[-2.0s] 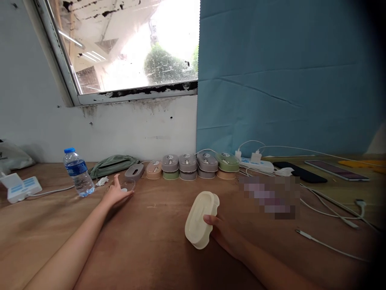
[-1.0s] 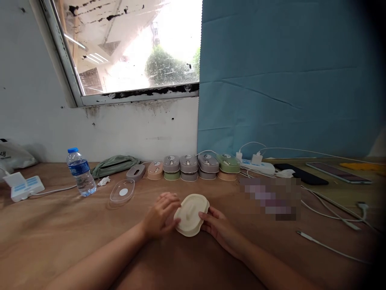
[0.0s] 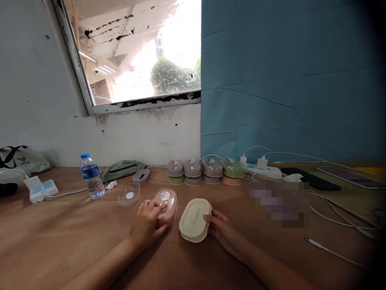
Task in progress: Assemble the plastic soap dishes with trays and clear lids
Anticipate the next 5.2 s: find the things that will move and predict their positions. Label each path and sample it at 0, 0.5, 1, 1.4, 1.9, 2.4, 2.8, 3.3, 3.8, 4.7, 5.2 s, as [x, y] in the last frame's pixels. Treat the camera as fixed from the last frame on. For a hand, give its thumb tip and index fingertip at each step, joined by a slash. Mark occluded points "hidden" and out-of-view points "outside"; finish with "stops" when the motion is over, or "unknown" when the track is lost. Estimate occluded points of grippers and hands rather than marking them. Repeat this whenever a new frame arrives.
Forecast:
cream soap dish tray: [195, 220] [200, 222] [197, 220] [196, 221] [195, 218] [206, 208] [159, 181] [156, 182] [156, 178] stops
pink slotted soap dish insert: [165, 206] [170, 215] [170, 215] [170, 215] [170, 215] [170, 215] [170, 215] [170, 215] [170, 215] [173, 221] [194, 217]
clear plastic lid: [165, 201] [169, 208] [169, 208] [169, 208] [169, 208] [169, 208] [169, 208] [169, 208] [169, 208] [176, 208] [178, 202]
left hand: [168, 225]/[169, 207] [137, 202]/[139, 196] [130, 203]/[131, 203] [130, 202]/[133, 201] [164, 205]/[166, 201] [204, 231]/[213, 214] [156, 188]/[155, 184] [162, 189]/[161, 187] [160, 187]/[160, 186] [192, 219]/[178, 198] [189, 192]/[189, 194]
right hand: [204, 214]/[200, 209] [207, 212]/[204, 211] [207, 212]/[203, 211] [206, 212]/[206, 213] [207, 213]/[204, 208] [213, 206]/[209, 201] [209, 212]/[204, 209] [209, 213]/[205, 213] [206, 215]/[203, 215] [209, 213]/[209, 210] [201, 230]/[202, 201]

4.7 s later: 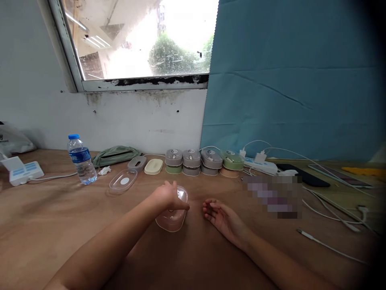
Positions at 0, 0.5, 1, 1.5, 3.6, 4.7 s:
pink slotted soap dish insert: [173, 211] [196, 209] [198, 206] [197, 206] [198, 206] [196, 199]
clear plastic lid: [178, 199] [182, 193] [146, 156] hidden [123, 180] [124, 181]
left hand: [190, 209]/[176, 187] [190, 182]/[188, 184] [140, 147]/[156, 150] unknown
right hand: [209, 204]/[210, 202] [200, 221]/[202, 192] [200, 227]/[199, 196] [199, 226]/[199, 199] [200, 226]/[199, 200] [202, 213]/[206, 193]

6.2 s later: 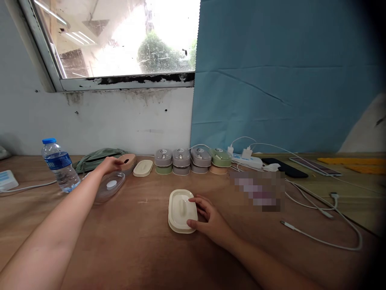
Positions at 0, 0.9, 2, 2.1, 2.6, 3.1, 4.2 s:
cream soap dish tray: [182, 210] [185, 214] [141, 173] [139, 166] [143, 164] stops
left hand: [121, 169]/[126, 164] [178, 225]/[181, 213] [147, 189]/[148, 186] [145, 180]/[146, 176] [143, 170]/[145, 169] [141, 171]/[144, 170] [143, 174]/[146, 171]
right hand: [189, 223]/[189, 202] [193, 208]/[195, 202] [197, 207]/[198, 203] [197, 208]/[198, 204] [197, 209]/[197, 207] [193, 231]/[187, 227] [193, 232]/[188, 227]

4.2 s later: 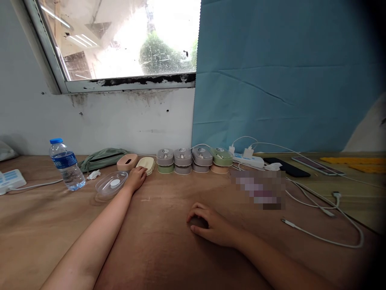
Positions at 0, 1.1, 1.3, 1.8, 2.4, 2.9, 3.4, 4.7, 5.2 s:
gray slotted soap dish insert: [165, 158] [166, 157] [166, 157] [166, 157] [173, 186] [186, 216] [184, 218] [180, 222] [180, 222]
clear plastic lid: [165, 152] [166, 152] [166, 151] [165, 152] [171, 179] [184, 207] [182, 210] [180, 202] [180, 207]
cream soap dish tray: hidden hidden hidden hidden [174, 191] [186, 217] [184, 216] stops
left hand: [146, 173]/[148, 170] [170, 164]/[169, 156] [169, 164]/[168, 156] [168, 165]/[167, 156] [165, 203]/[166, 186] [169, 235]/[174, 211] [172, 233]/[177, 203] [164, 201]/[160, 189] [171, 228]/[180, 224]
right hand: [195, 228]/[190, 224] [195, 228]/[189, 224] [195, 228]/[189, 223] [195, 228]/[189, 223] [198, 206]/[202, 183] [196, 220]/[191, 191] [191, 229]/[189, 199] [205, 198]/[202, 188] [202, 196]/[200, 190]

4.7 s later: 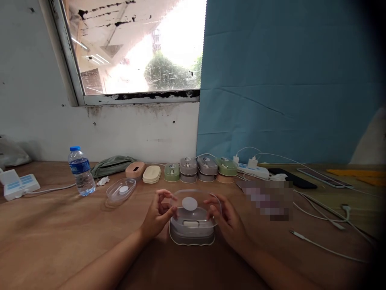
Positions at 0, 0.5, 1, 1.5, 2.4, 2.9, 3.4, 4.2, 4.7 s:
gray slotted soap dish insert: [192, 228] [192, 228] [192, 228] [192, 228] [192, 228] [191, 222] [190, 217] [190, 215] [190, 214]
clear plastic lid: [191, 206] [192, 212] [129, 178] [120, 188] stops
cream soap dish tray: [191, 225] [191, 225] [191, 225] [191, 225] [191, 225] [191, 221] [190, 216] stops
left hand: [175, 207]/[170, 195] [182, 233]/[190, 230] [139, 185]/[141, 183] [125, 190]/[126, 187] [138, 188]/[134, 182] [189, 248]/[184, 206] [185, 239]/[179, 201] [184, 237]/[178, 198] [183, 237]/[177, 197]
right hand: [214, 205]/[210, 196] [211, 203]/[208, 198] [211, 204]/[211, 202] [210, 206]/[212, 203] [208, 209]/[207, 204] [198, 245]/[191, 206] [195, 234]/[192, 205] [194, 231]/[197, 213] [194, 232]/[197, 214]

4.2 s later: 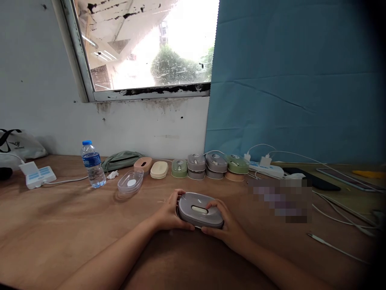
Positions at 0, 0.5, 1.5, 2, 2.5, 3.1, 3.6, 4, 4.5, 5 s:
gray slotted soap dish insert: [200, 211] [200, 210] [206, 211] [207, 211] [151, 151] [145, 159] stops
cream soap dish tray: [200, 210] [199, 209] [187, 202] [187, 202] [187, 202] [187, 202] [187, 202] [187, 202] [184, 203] [160, 161]
left hand: [192, 232]/[186, 194] [192, 232]/[186, 193] [189, 228]/[197, 207] [198, 237]/[200, 217] [153, 160]/[152, 154] [145, 165]/[146, 160] [145, 166]/[145, 162] [161, 170]/[162, 166] [172, 214]/[178, 218] [164, 166]/[165, 167]
right hand: [204, 227]/[206, 210] [203, 228]/[206, 211] [214, 215]/[217, 199] [220, 209]/[217, 190] [216, 209]/[215, 201] stops

